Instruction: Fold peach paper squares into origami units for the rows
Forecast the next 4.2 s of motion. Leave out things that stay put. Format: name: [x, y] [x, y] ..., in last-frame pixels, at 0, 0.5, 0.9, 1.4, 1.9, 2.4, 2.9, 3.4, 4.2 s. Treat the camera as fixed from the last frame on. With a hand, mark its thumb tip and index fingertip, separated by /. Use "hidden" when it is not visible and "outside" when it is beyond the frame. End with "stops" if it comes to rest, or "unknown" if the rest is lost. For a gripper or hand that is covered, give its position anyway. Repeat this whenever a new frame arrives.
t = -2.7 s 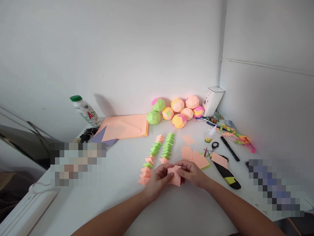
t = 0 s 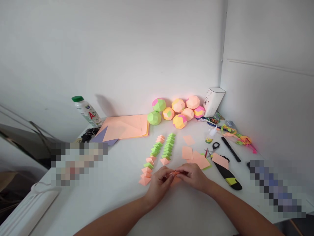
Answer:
left hand: [174, 173]/[177, 174] [175, 174]/[176, 179] [175, 174]/[174, 181] [176, 174]/[170, 184] [174, 173]/[168, 181] [172, 169]/[168, 179] [172, 168]/[171, 166] [174, 173]/[174, 168] [175, 174]/[175, 167]
right hand: [176, 174]/[174, 175] [177, 174]/[176, 177] [177, 175]/[177, 179] [178, 176]/[181, 181] [177, 176]/[182, 180] [178, 171]/[177, 173] [178, 173]/[174, 170] stops

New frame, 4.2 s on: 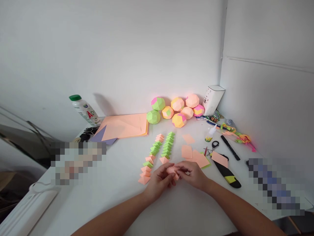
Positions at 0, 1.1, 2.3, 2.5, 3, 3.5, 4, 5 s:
thin white stick: hidden hidden hidden hidden hidden [191, 175] [185, 172] hidden
left hand: [174, 173]/[174, 165] [175, 171]/[178, 172] [174, 172]/[179, 173] [174, 173]/[178, 175] [174, 171]/[176, 178] [170, 168]/[167, 183] [171, 166]/[174, 176] [173, 170]/[176, 168]
right hand: [178, 171]/[174, 170] [176, 172]/[174, 175] [176, 172]/[176, 174] [177, 172]/[178, 176] [177, 174]/[179, 180] [179, 172]/[182, 178] [179, 174]/[175, 175] [179, 174]/[175, 174]

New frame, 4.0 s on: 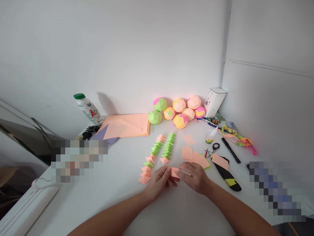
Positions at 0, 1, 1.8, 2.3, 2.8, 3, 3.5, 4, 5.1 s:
left hand: [171, 167]/[174, 177] [173, 171]/[176, 169] [172, 168]/[172, 176] [174, 169]/[173, 176] [175, 172]/[177, 176] [176, 174]/[179, 176] [177, 176]/[178, 172] [176, 177]/[173, 182] [172, 166]/[175, 174]
right hand: [180, 175]/[176, 176] [179, 175]/[175, 175] [179, 176]/[175, 179] [179, 176]/[175, 181] [176, 175]/[178, 181] [175, 174]/[178, 179] [176, 174]/[178, 177] [178, 177]/[181, 180] [179, 174]/[177, 178]

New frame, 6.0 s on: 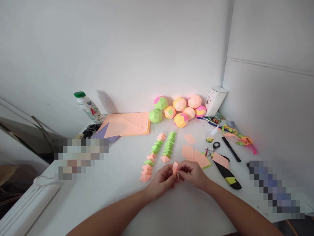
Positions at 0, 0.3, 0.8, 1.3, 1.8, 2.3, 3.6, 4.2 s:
peach paper square: [175, 168] [175, 169] [177, 173] [177, 174] [177, 176] [175, 169] stops
left hand: [178, 173]/[180, 171] [177, 173]/[177, 167] [176, 176]/[179, 172] [177, 180]/[179, 170] [179, 181]/[179, 171] [174, 167]/[171, 177] [177, 172]/[178, 175] [179, 174]/[172, 180]
right hand: [177, 171]/[178, 174] [177, 173]/[179, 167] [180, 179]/[185, 181] [179, 179]/[181, 178] [177, 180]/[178, 180] [178, 176]/[177, 167] [180, 173]/[180, 175] [178, 174]/[180, 164]

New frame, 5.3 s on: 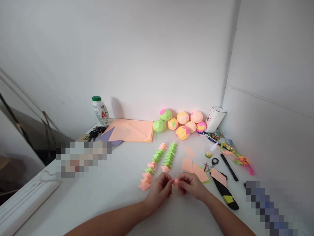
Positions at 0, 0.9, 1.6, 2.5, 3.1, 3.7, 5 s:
peach paper square: [176, 182] [164, 173] stops
peach paper square: [187, 164] hidden [186, 168] [175, 181] [176, 182] [176, 184] [178, 192]
left hand: [173, 179]/[170, 184] [185, 234]/[181, 228] [186, 224]/[183, 225] [175, 177]/[180, 183] [177, 181]/[179, 188] [177, 182]/[179, 191] [175, 196]/[177, 200]
right hand: [178, 182]/[179, 185] [178, 166]/[176, 166] [188, 170]/[183, 169] [176, 178]/[179, 182] [176, 181]/[178, 182] [176, 181]/[181, 188] [180, 197]/[173, 191]

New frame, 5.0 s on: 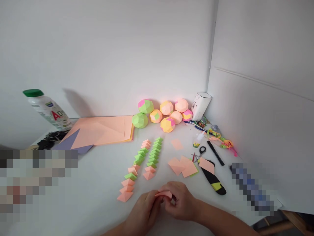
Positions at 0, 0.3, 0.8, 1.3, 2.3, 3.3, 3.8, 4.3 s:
peach paper square: [164, 195] [163, 194] [160, 184] [160, 182] [160, 185] [161, 183] [162, 184] [162, 188]
left hand: [162, 200]/[165, 202] [160, 198]/[163, 203] [159, 182]/[163, 193] [160, 183]/[161, 190] [159, 182]/[164, 186] [162, 184]/[165, 188] [162, 185]/[165, 191] [164, 192]/[160, 199]
right hand: [167, 200]/[159, 195] [170, 200]/[161, 191] [166, 185]/[164, 184] [167, 181]/[167, 184] [164, 184]/[165, 186] [163, 183]/[163, 182] [162, 185]/[166, 189] [163, 191]/[168, 190]

